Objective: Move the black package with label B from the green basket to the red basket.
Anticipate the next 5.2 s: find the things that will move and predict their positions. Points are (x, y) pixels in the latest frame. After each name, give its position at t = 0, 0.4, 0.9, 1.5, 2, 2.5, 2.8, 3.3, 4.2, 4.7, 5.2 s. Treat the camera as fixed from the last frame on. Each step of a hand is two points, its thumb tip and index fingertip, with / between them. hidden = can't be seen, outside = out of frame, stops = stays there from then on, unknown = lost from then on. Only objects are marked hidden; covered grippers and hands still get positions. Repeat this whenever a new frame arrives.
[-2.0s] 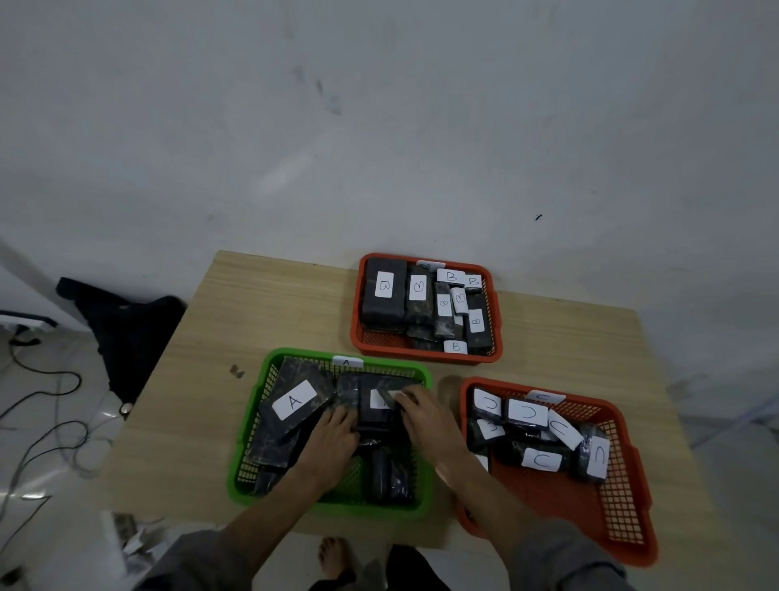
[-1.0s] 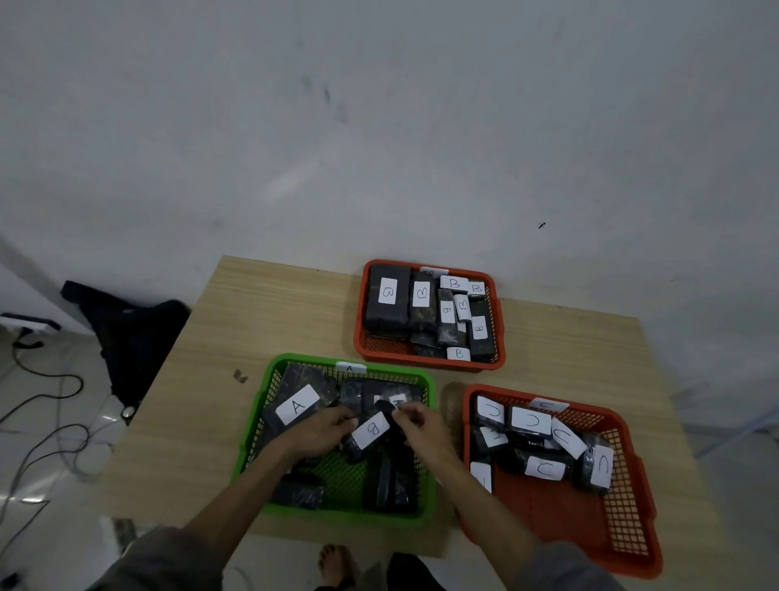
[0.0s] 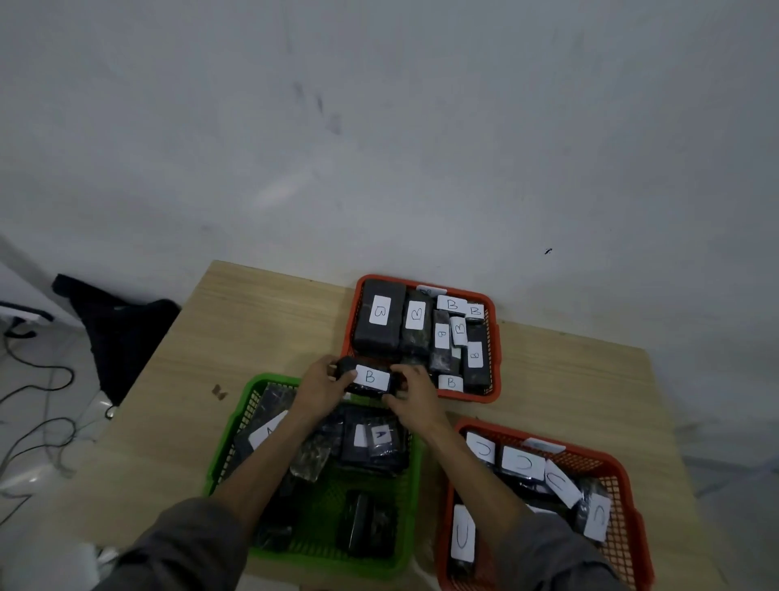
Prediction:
narrow black package labeled B: (370, 378) (378, 362) (380, 367) stops
small black package labeled B: (357, 522) (357, 522) (357, 522) (357, 522) (357, 522) (357, 522) (357, 522) (353, 522) (360, 449) (364, 427) (370, 404)
left hand: (355, 370)/(348, 365) (359, 354)/(353, 354) (356, 364)/(356, 359) (361, 369)/(359, 362) (358, 369)/(357, 365) (369, 366)/(360, 367) (350, 393)/(351, 380) (341, 487)/(350, 470) (347, 427)/(349, 455) (345, 434)/(358, 405) (356, 420)/(352, 406)
right hand: (384, 397)/(390, 366) (391, 371)/(396, 351) (395, 369)/(393, 363) (393, 373)/(397, 385) (390, 375)/(392, 375) (392, 369)/(395, 377) (390, 394)/(392, 385) (359, 498)/(371, 490) (357, 470)/(358, 437) (374, 434)/(384, 403) (378, 414)/(386, 408)

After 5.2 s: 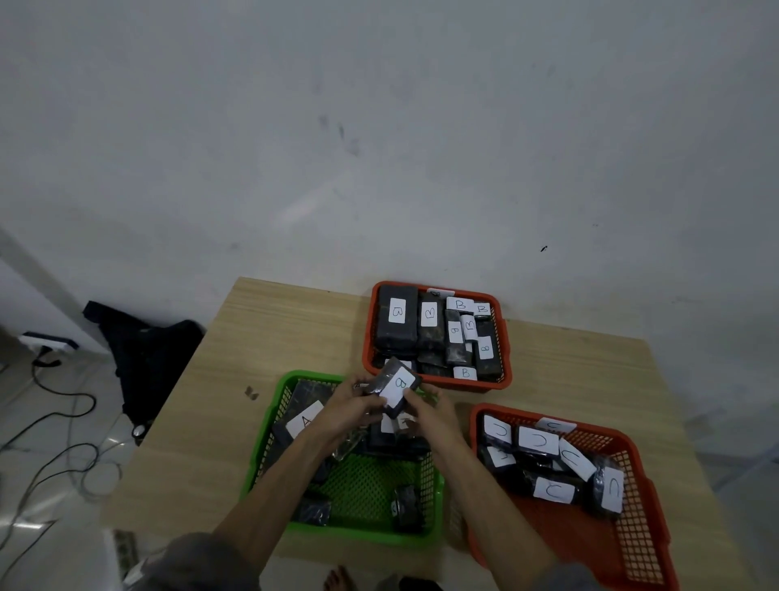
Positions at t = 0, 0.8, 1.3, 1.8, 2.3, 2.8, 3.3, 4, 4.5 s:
small black package labeled B: (396, 385) (420, 370) (395, 359) (388, 365) (391, 362) stops
small black package with blue A: (407, 507) (407, 507) (407, 507) (407, 507) (407, 507) (407, 507) (394, 470) (406, 417) (374, 397)
left hand: (385, 398)/(379, 388) (403, 365)/(404, 357) (370, 361)/(369, 355) (370, 360)/(368, 354) (378, 370)/(377, 362) (387, 425)/(388, 423) (370, 434)/(373, 430) (352, 452)/(355, 408) (344, 464)/(349, 408)
right hand: (404, 392)/(411, 387) (428, 392)/(438, 360) (411, 371)/(411, 342) (395, 352)/(410, 354) (405, 353)/(411, 347) (400, 460)/(406, 458) (386, 484)/(390, 456) (404, 423)/(412, 405) (375, 397)/(382, 396)

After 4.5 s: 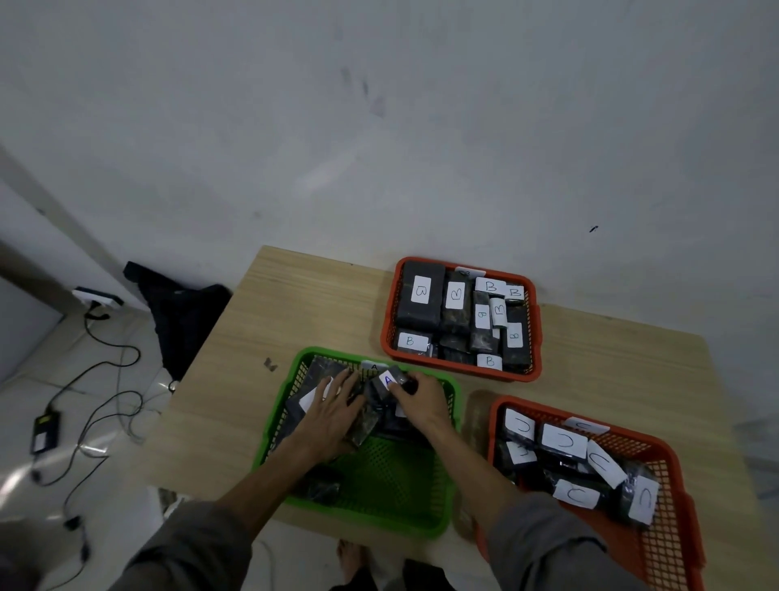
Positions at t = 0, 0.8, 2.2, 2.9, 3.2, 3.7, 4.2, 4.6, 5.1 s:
small black package with blue A: (389, 381) hidden hidden hidden hidden hidden (377, 394) stops
shiny black package labeled B: (364, 423) (387, 381) (450, 342) (450, 342) (451, 348) stops
left hand: (355, 446)/(363, 391) (378, 375)/(384, 392) (439, 339)/(431, 340) (437, 337)/(430, 340) (438, 347)/(430, 344) (434, 347)/(428, 347) (387, 353)/(385, 351) (334, 395)/(334, 395) (333, 420)/(334, 415)
right hand: (390, 382)/(398, 380) (395, 375)/(394, 368) (462, 347)/(465, 338) (462, 344)/(463, 334) (464, 355)/(461, 339) (459, 353)/(463, 336) (426, 363)/(425, 353) (356, 431)/(357, 424) (353, 419)/(386, 386)

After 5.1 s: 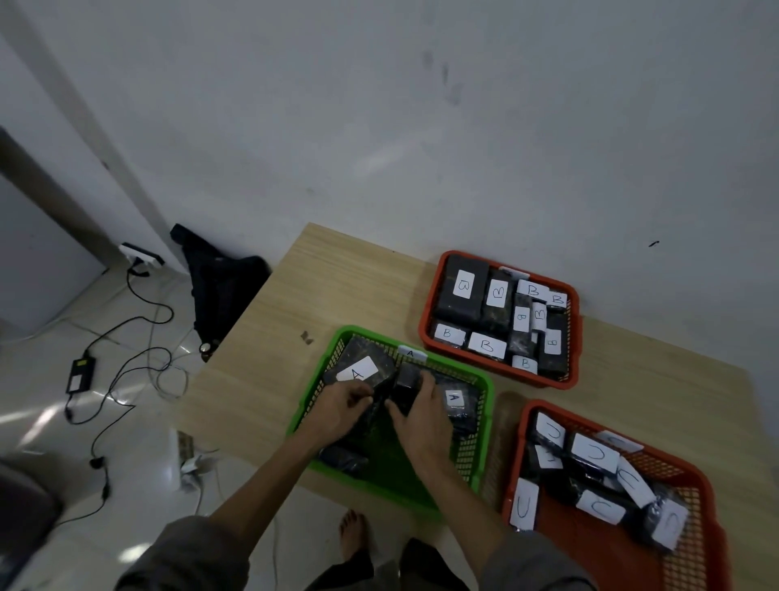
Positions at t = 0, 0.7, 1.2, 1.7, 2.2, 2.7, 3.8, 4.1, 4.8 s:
square black package labeled B: (343, 458) (343, 458) (354, 452) (411, 424) (449, 365) (529, 339) (556, 295) stops
left hand: (369, 397)/(370, 393) (364, 395)/(365, 392) (349, 397)/(351, 391) (404, 402)/(405, 399) (431, 367)/(429, 362) (510, 336)/(502, 332) (538, 304)/(536, 299) (526, 308)/(517, 301) (397, 364)/(399, 362)
right hand: (388, 400)/(422, 372) (415, 378)/(426, 375) (362, 470)/(362, 453) (419, 387)/(426, 381) (464, 373)/(470, 372) (550, 349)/(554, 347) (575, 311)/(585, 299) (552, 317)/(553, 309) (436, 392)/(432, 389)

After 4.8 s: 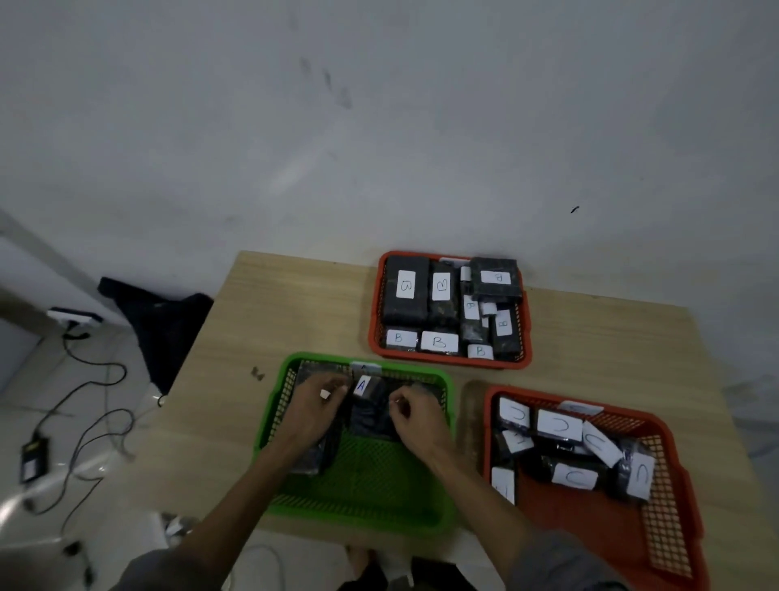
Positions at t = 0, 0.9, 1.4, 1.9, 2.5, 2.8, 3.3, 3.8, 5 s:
medium black package labeled A: (319, 392) (310, 397) (319, 403) (330, 399) (361, 385) (359, 389) (333, 398) (312, 409) (318, 406)
long flat black packages labeled A: (315, 445) (315, 445) (315, 445) (292, 414) (296, 408) (294, 413) (302, 421) stops
left hand: (345, 386)/(348, 382) (328, 436)/(288, 393) (333, 447)/(304, 394) (316, 447)/(285, 395) (273, 411)/(291, 413) (277, 404)/(296, 404) (283, 430)/(288, 416) (330, 431)/(305, 393) (333, 444)/(301, 389)
right hand: (393, 403)/(389, 400) (381, 425)/(381, 441) (382, 421)/(377, 434) (331, 426)/(332, 423) (369, 401)/(367, 394) (367, 406)/(364, 398) (342, 421)/(337, 418) (314, 459)/(316, 452) (370, 410)/(379, 376)

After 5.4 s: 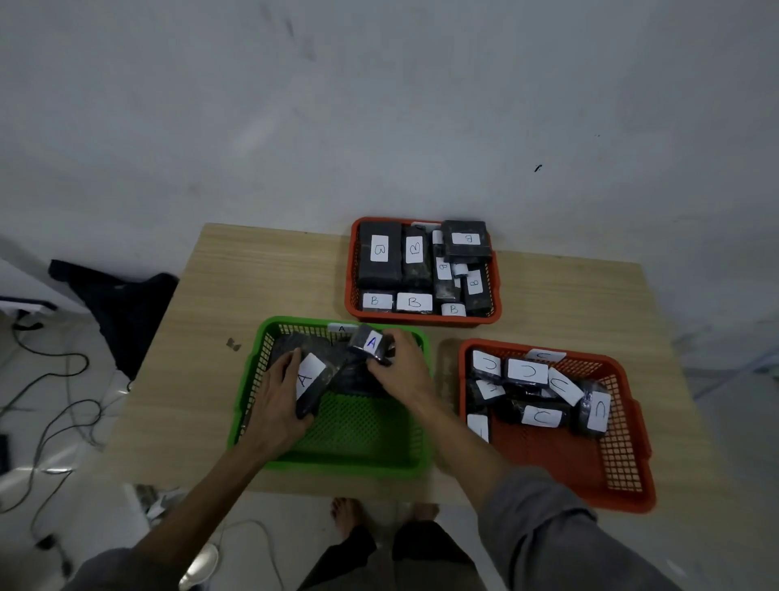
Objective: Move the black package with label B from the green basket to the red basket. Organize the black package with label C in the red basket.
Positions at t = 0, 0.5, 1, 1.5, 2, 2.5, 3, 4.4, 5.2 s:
small black package with blue A: (371, 342) (401, 362) (404, 375) (392, 415) (391, 412) stops
medium black package labeled A: (309, 378) (383, 429) (385, 420) (365, 416) stops
long flat black packages labeled A: (282, 358) (282, 358) (282, 358) (289, 377) (294, 370) (290, 371) (291, 371) (285, 366) (285, 366)
left hand: (314, 416)/(296, 352) (356, 446)/(391, 400) (353, 431)/(378, 408) (325, 395)/(322, 374) (301, 370)/(285, 354) (280, 432)/(276, 357) (276, 427)/(265, 360) (368, 376)/(372, 339) (368, 342)/(368, 327)
right hand: (369, 364)/(380, 338) (399, 381)/(409, 352) (404, 394)/(412, 361) (399, 431)/(403, 403) (399, 428)/(401, 396) (351, 413)/(354, 405) (310, 403)/(314, 400) (404, 374)/(399, 331) (425, 364)/(424, 356)

